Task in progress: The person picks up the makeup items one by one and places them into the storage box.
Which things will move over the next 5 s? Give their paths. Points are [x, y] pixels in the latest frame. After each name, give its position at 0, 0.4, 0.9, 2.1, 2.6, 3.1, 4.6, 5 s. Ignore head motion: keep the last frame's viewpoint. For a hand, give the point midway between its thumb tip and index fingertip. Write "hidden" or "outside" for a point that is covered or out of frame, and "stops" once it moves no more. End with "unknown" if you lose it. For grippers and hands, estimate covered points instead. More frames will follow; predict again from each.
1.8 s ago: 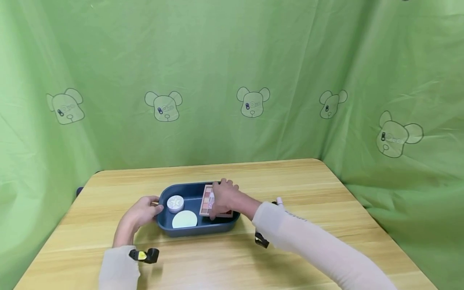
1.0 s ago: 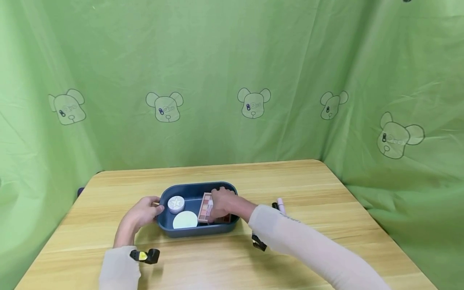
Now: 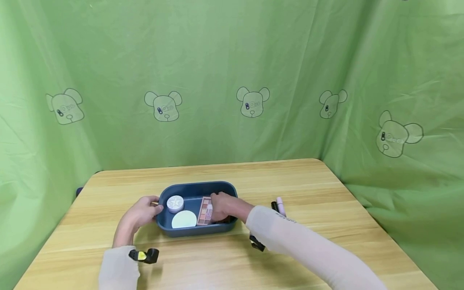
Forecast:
right hand: [223, 208] [224, 207] [222, 197] [236, 180] [257, 186] [272, 194] [293, 204] [293, 206]

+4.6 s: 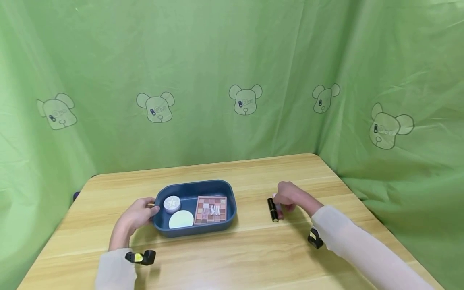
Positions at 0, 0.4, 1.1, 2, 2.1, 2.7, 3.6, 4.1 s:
pink lip gloss tube: [278, 208] [277, 207] [278, 206] [272, 194] [267, 192] [248, 181] [214, 186] [202, 194]
right hand: [289, 200] [288, 202] [287, 203] [280, 193] [276, 193] [258, 184] [224, 187] [213, 194]

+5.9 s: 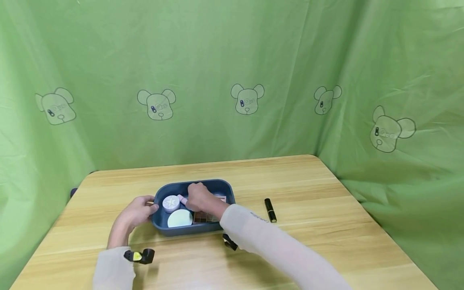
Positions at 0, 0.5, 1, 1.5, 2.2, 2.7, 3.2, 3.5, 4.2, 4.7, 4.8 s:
right hand: [199, 198] [199, 202] [202, 208] [210, 197] [236, 182] [260, 185] [275, 196] [278, 205] stops

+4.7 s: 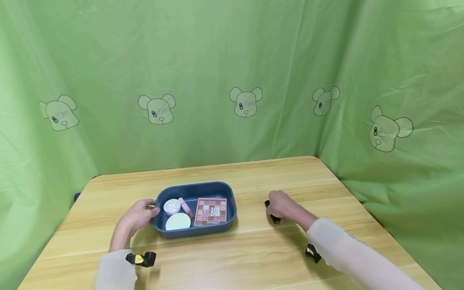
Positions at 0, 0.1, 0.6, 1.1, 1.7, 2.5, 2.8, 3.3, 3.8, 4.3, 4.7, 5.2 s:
black lipstick tube: [272, 212] [272, 212] [262, 201] [247, 192] [228, 187] [208, 198] [204, 201] [198, 204] [194, 206] stops
right hand: [281, 208] [281, 208] [272, 200] [257, 189] [238, 186] [217, 196] [214, 199] [208, 204] stops

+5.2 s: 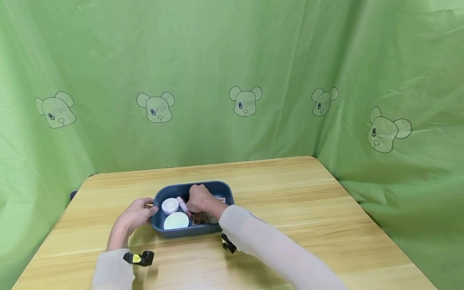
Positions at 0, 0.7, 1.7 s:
right hand: [205, 204] [204, 208] [215, 196]

